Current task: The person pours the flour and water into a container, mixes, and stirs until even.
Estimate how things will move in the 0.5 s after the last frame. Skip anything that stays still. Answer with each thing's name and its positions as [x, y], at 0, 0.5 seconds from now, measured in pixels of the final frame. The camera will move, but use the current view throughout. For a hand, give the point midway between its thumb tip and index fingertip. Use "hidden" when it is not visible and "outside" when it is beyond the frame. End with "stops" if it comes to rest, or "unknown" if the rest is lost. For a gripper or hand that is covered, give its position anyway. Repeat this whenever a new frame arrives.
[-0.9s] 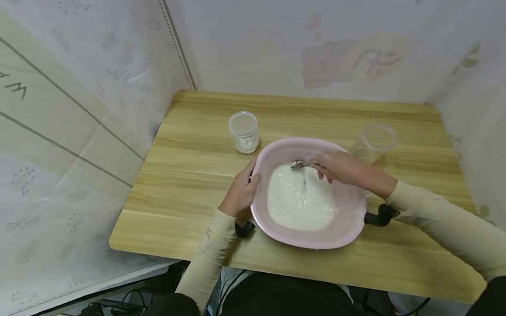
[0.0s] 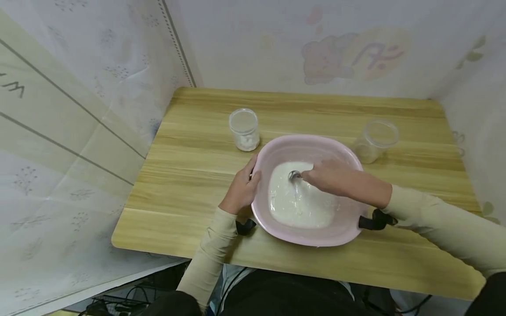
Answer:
small metal spoon: [297, 176] [291, 189]
right hand: [307, 179] [301, 197]

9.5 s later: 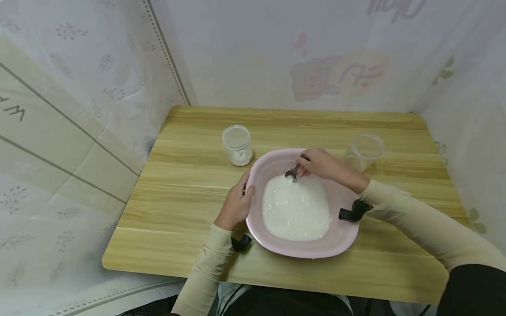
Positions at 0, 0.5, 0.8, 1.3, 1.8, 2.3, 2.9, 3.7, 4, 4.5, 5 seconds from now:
small metal spoon: [295, 170] [270, 196] [276, 185] [309, 178] [302, 218] [272, 190] [317, 183] [309, 197] [312, 174] [300, 219] [296, 172]
right hand: [290, 165] [267, 196] [280, 191] [308, 182] [299, 212] [273, 187] [318, 181] [314, 189] [318, 171] [304, 208] [300, 172]

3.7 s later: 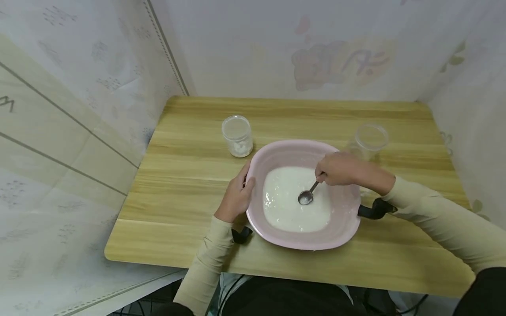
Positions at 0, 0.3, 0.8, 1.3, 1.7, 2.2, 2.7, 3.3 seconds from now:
small metal spoon: [311, 190] [315, 167] [302, 214] [298, 165] [289, 217] [298, 166] [303, 210] [321, 171]
right hand: [317, 182] [321, 164] [306, 202] [303, 165] [297, 208] [305, 169] [310, 201] [323, 168]

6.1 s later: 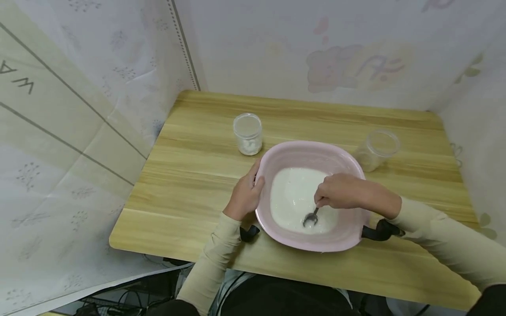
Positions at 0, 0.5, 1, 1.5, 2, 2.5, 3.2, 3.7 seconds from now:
small metal spoon: [296, 191] [305, 174] [329, 167] [329, 167] [316, 159] [329, 165] [317, 161] [311, 164]

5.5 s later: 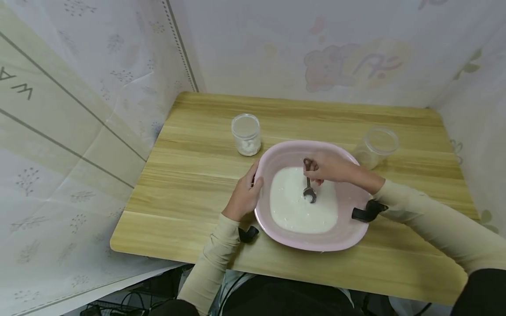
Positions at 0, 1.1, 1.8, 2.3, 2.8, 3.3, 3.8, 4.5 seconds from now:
small metal spoon: [308, 185] [325, 214] [326, 168] [293, 166] [291, 213] [336, 190] [310, 166] [294, 214]
right hand: [301, 176] [321, 205] [328, 161] [299, 163] [295, 205] [332, 180] [316, 161] [298, 203]

